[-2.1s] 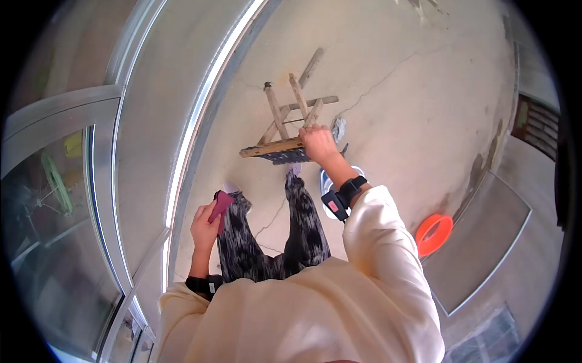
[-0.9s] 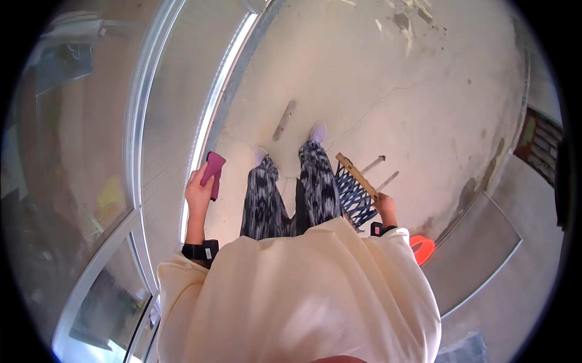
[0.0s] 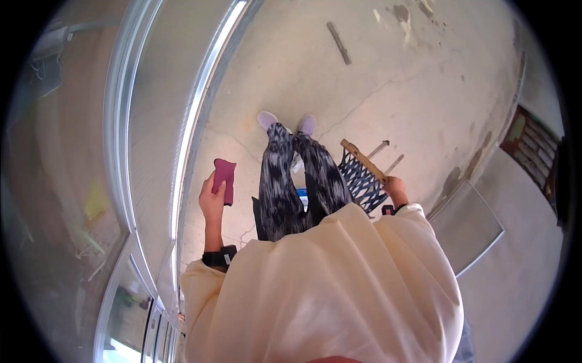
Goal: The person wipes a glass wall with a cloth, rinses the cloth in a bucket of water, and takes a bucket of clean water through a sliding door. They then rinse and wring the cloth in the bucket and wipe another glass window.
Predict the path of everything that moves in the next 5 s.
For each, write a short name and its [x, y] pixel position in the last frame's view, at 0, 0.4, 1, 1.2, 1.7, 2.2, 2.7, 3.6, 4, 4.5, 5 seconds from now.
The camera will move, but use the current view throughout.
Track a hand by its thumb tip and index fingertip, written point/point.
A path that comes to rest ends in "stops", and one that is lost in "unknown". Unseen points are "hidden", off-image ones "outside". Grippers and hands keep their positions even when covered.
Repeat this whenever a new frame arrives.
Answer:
maroon cleaning cloth: [224, 178] [232, 134] [236, 105] [225, 104] [187, 93] [190, 103] [194, 96] [89, 46] [152, 144] [183, 142] [196, 132]
wooden folding stool with woven seat: [366, 174] [368, 169] [315, 147] [308, 142] [296, 117] hidden hidden [290, 121] stops
left hand: [221, 180]/[215, 168] [222, 134]/[225, 134] [229, 103]/[231, 104] [219, 102]/[221, 103] [182, 93]/[181, 91] [187, 106]/[183, 103] [222, 101]/[190, 93] [168, 163]/[161, 158] [172, 148]/[148, 158] [184, 154]/[176, 142] [184, 140]/[188, 138]
right hand: [383, 189]/[384, 180] [375, 172]/[374, 169] [350, 120]/[350, 118] [338, 111]/[338, 108] [321, 92]/[318, 89] [327, 89]/[322, 86] [217, 108]/[198, 91] [82, 80]/[73, 63] [135, 137]/[131, 131] [158, 139]/[157, 127] [198, 130]/[187, 114]

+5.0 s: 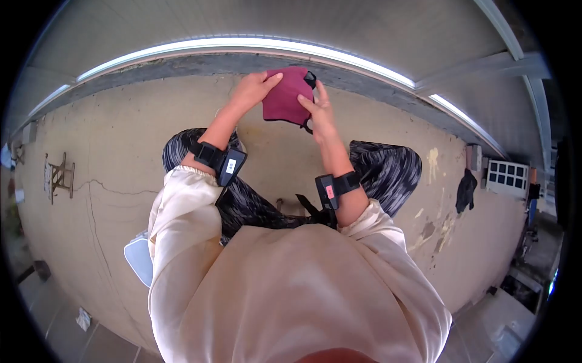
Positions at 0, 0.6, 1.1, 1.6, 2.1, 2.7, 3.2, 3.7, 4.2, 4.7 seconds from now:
maroon cleaning cloth: [287, 94] [293, 99] [313, 107] [411, 84] [499, 57] [484, 31] outside outside outside [489, 39]
left hand: [280, 77]/[269, 85] [290, 84]/[290, 80] [298, 78]/[304, 65] [297, 71]/[300, 59] [294, 75]/[296, 64] [299, 74]/[302, 62] [280, 60]/[282, 51] [279, 62]/[280, 54] [287, 66]/[289, 58] [288, 73]/[290, 64]
right hand: [301, 96]/[312, 82] [306, 109]/[312, 100] [341, 101]/[336, 99] [421, 87]/[419, 78] [489, 43]/[502, 53] [468, 8]/[484, 19] outside outside outside [472, 34]/[494, 34]

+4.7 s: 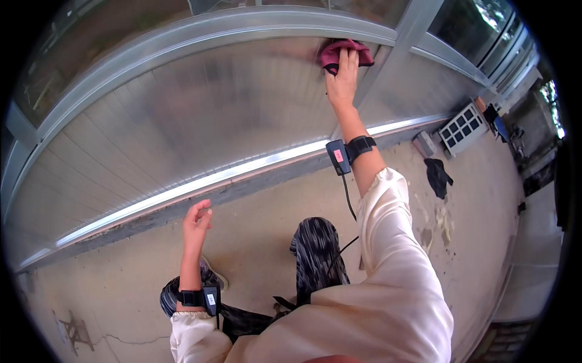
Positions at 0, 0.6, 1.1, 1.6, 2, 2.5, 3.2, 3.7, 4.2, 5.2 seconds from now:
maroon cleaning cloth: [345, 55] [341, 82] [339, 119] [325, 106] [294, 79] [295, 63] [264, 143] [266, 92] [254, 152] [266, 167]
left hand: [210, 212]/[208, 203] [214, 213]/[212, 203] [214, 212]/[211, 203] [213, 210]/[211, 199] [206, 212]/[203, 201] [200, 213]/[198, 202] [198, 212]/[197, 202] [193, 218]/[190, 207] [191, 214]/[187, 204] [180, 211]/[179, 202]
right hand: [329, 67]/[345, 46] [322, 79]/[342, 74] [332, 111]/[342, 113] [327, 98]/[328, 100] [267, 88]/[287, 68] [265, 70]/[290, 52] [270, 136]/[273, 137] [259, 103]/[269, 82] [257, 145]/[263, 142] [267, 159]/[271, 155]

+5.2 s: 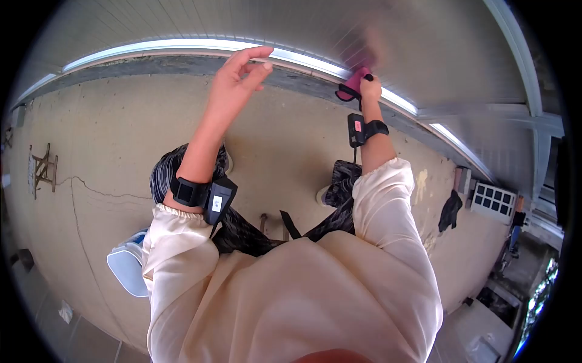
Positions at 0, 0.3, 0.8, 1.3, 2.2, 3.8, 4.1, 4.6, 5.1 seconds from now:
maroon cleaning cloth: [355, 83] [326, 70] [342, 84] [244, 75] [102, 235] [189, 254] [190, 242] [178, 261] [179, 251]
white and blue plastic bucket: [130, 264] [130, 264] [130, 264] [130, 264] [130, 264] [181, 261] [189, 250] stops
left hand: [267, 65]/[269, 53] [264, 66]/[267, 53] [270, 78]/[274, 63] [258, 77]/[256, 58] [100, 245]/[96, 239] [214, 264]/[212, 258] [199, 253]/[196, 253] [177, 260]/[176, 261] [183, 251]/[183, 247]
right hand: [362, 78]/[366, 77] [321, 69]/[330, 65] [345, 89]/[347, 75] [275, 60]/[270, 50] [156, 141]/[157, 98] [320, 136]/[317, 125] [315, 152]/[314, 140] [260, 165]/[259, 149] [157, 265]/[149, 255]

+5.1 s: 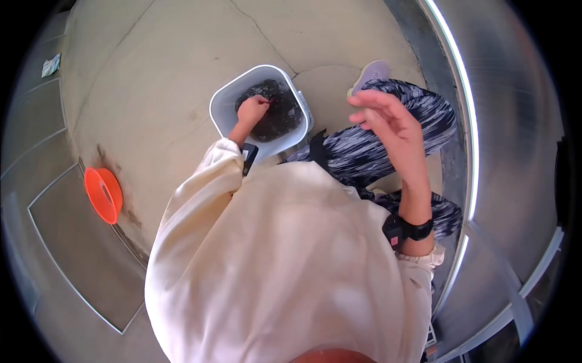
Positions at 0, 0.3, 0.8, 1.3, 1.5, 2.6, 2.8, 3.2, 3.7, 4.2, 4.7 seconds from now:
maroon cleaning cloth: [266, 103] [252, 122] [260, 118] [263, 121] [260, 121] [245, 118] [244, 119] [246, 111] [252, 112] [235, 110] [190, 111]
left hand: [266, 107]/[267, 104] [243, 122]/[246, 120] [250, 107]/[270, 113] [243, 110]/[264, 112] [253, 114]/[264, 112] [249, 124]/[260, 117] [250, 120]/[261, 120] [267, 125]/[263, 129] [272, 122]/[266, 125] [246, 101]/[258, 103] [209, 110]/[205, 109]
right hand: [370, 114]/[364, 94] [260, 129]/[254, 104] [267, 119]/[266, 103] [251, 105]/[264, 100] [255, 99]/[255, 106] [238, 109]/[237, 101] [233, 108]/[233, 99] [234, 100]/[244, 104] [241, 100]/[251, 103] [243, 115]/[250, 97] [277, 79]/[282, 69]

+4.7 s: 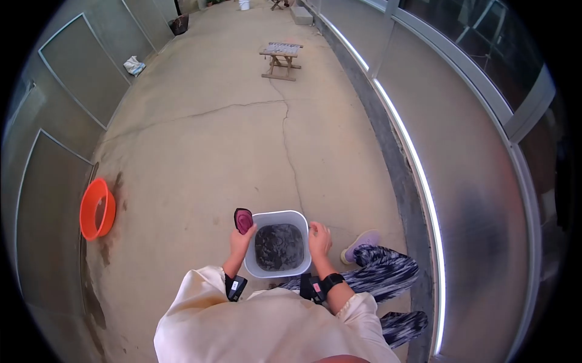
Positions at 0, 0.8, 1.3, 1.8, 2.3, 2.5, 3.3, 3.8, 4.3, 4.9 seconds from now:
maroon cleaning cloth: [243, 221] [239, 236] [241, 228] [280, 239] [318, 215] [356, 205] [461, 269] [435, 325] [424, 331] [433, 334]
white and blue plastic bucket: [277, 244] [278, 236] [278, 232] [278, 234] [307, 234] [339, 230] [442, 278] [420, 325] [401, 325] [403, 328]
left hand: [256, 227]/[249, 225] [236, 230]/[246, 235] [247, 225]/[249, 229] [283, 246]/[285, 241] [322, 222]/[319, 219] [360, 215]/[354, 207] [461, 278]/[455, 269] [434, 332]/[428, 326] [424, 337]/[420, 334] [430, 343]/[432, 331]
right hand: [307, 229]/[311, 223] [305, 237]/[312, 239] [307, 233]/[318, 230] [299, 231]/[291, 233] [428, 334]/[427, 315] outside/[421, 357] [423, 355]/[425, 345] [415, 359]/[418, 352] [410, 352]/[411, 348] [415, 335]/[410, 333]

